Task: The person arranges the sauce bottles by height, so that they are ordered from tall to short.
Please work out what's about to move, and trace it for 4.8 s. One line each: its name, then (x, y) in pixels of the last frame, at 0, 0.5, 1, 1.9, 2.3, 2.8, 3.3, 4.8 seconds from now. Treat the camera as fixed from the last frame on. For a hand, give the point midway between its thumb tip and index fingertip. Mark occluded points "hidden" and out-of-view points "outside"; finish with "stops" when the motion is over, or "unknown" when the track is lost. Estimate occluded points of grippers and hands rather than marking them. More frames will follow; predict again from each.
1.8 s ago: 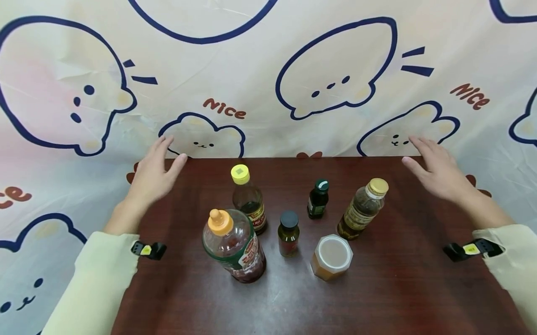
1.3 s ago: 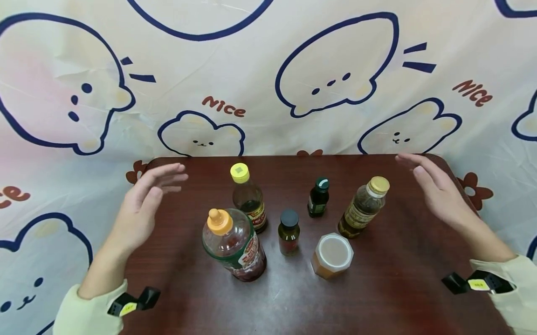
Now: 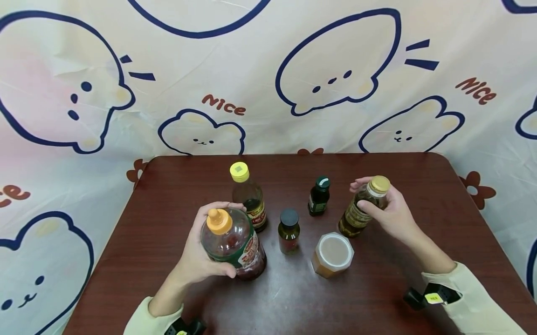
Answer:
large red sauce bottle with orange nozzle: (234, 244) (233, 243) (215, 235) (198, 180) (204, 158) (211, 148) (216, 143) (216, 141)
left hand: (224, 233) (226, 230) (204, 218) (185, 151) (193, 130) (202, 122) (207, 118) (185, 128)

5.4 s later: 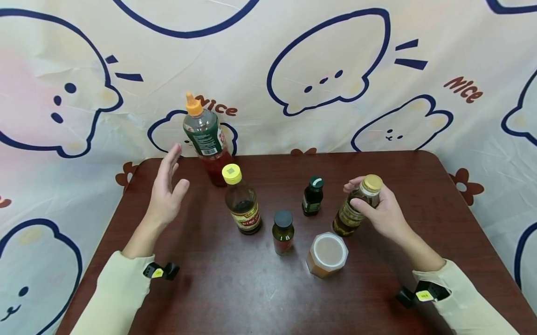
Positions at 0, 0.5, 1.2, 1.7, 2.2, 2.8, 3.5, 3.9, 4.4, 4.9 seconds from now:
dark sauce bottle with bright yellow cap: (243, 202) (243, 202) (243, 202) (242, 201) (243, 199) (246, 192) (251, 164) (254, 153) (256, 148) (256, 147)
left hand: (179, 158) (201, 177) (234, 188) (243, 190) (247, 193) (248, 184) (253, 154) (257, 143) (259, 138) (259, 137)

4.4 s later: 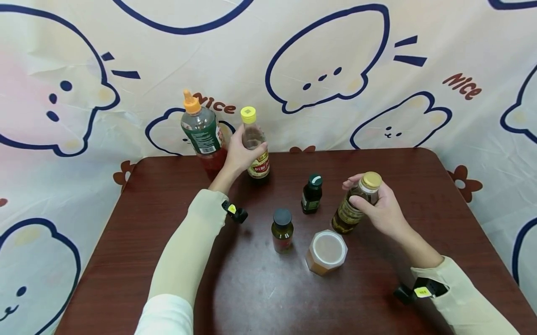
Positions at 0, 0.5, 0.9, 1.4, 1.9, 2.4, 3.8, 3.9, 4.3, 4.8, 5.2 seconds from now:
oil bottle with gold cap: (356, 204) (355, 203) (356, 203) (356, 203) (355, 201) (358, 176) (315, 139) (312, 140) (304, 143) (298, 146) (298, 146)
right hand: (344, 189) (344, 189) (345, 189) (345, 188) (344, 184) (347, 154) (303, 116) (300, 117) (291, 123) (285, 126) (284, 126)

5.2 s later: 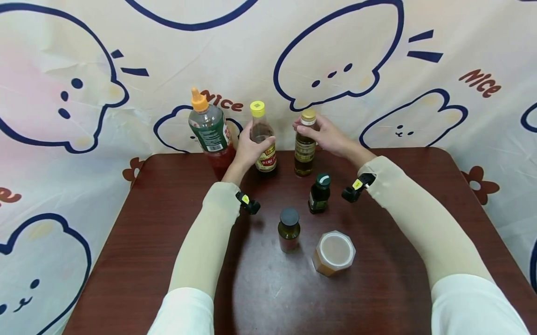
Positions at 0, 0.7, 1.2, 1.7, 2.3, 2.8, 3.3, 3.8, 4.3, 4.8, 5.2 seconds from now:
slim bottle with black cap and red label: (289, 231) (289, 231) (289, 231) (289, 231) (289, 231) (289, 231) (289, 231) (289, 230) (289, 229) (300, 209) (331, 192)
right hand: (292, 125) (292, 123) (307, 119) (328, 131) (297, 180) (280, 217) (274, 229) (276, 233) (275, 227) (288, 201) (322, 181)

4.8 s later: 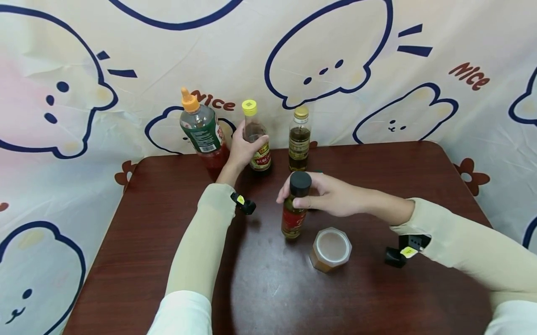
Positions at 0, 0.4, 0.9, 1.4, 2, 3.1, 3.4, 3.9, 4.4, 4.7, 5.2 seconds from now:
slim bottle with black cap and red label: (295, 207) (325, 189) (363, 168) (365, 154) (352, 146) (335, 144) stops
right hand: (282, 200) (315, 179) (358, 151) (356, 138) (342, 129) (324, 130) unknown

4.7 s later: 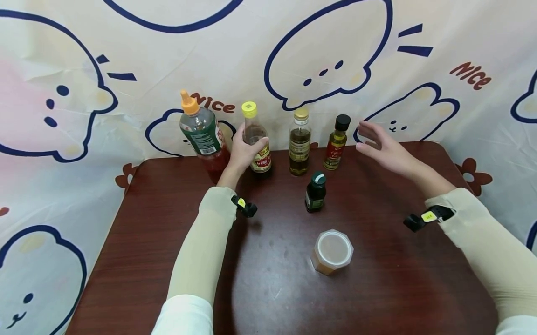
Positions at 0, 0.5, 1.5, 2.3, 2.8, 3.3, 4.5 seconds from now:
small dark green bottle: (315, 193) (315, 193) (315, 193) (316, 193) (319, 193) (333, 186) (371, 158)
right hand: (353, 134) (351, 159) (307, 186) (300, 195) (304, 194) (317, 186) (355, 158)

